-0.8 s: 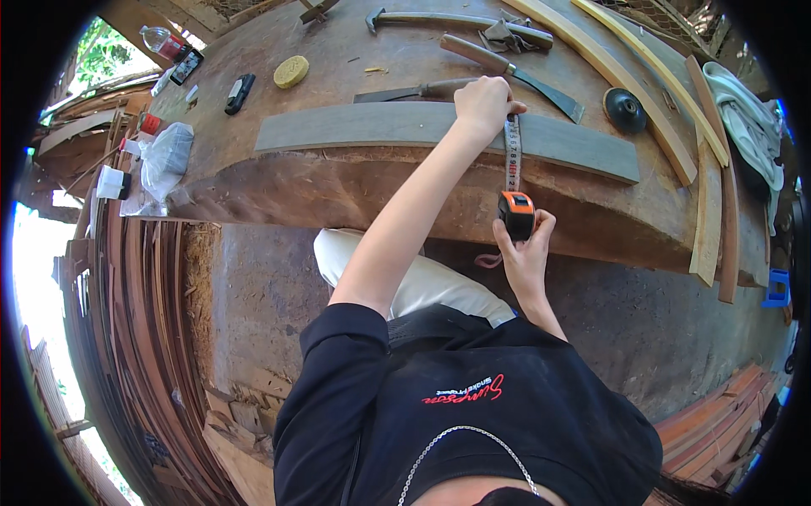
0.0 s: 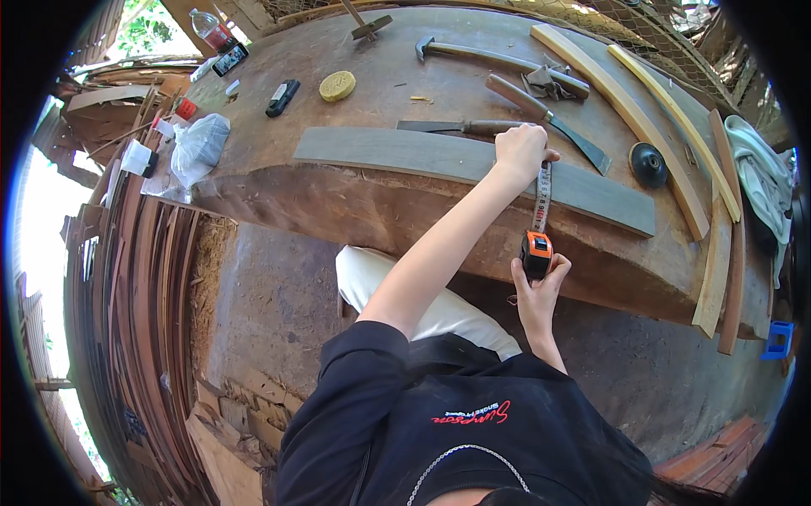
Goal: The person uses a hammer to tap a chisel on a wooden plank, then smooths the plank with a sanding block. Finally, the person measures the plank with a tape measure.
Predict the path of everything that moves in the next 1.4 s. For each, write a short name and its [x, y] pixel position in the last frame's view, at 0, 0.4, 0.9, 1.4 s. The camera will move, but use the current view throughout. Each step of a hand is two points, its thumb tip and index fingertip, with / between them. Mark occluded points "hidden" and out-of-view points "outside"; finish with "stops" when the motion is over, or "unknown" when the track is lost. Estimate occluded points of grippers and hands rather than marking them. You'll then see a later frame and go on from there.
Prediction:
orange and black tape measure: [536, 253] [536, 253] [539, 253] [602, 220]
left hand: [556, 159]/[537, 153] [556, 158]/[538, 152] [556, 159]/[537, 156] [566, 132]/[553, 129]
right hand: [514, 260]/[543, 260] [515, 259]/[543, 261] [521, 258]/[547, 258] [596, 225]/[615, 220]

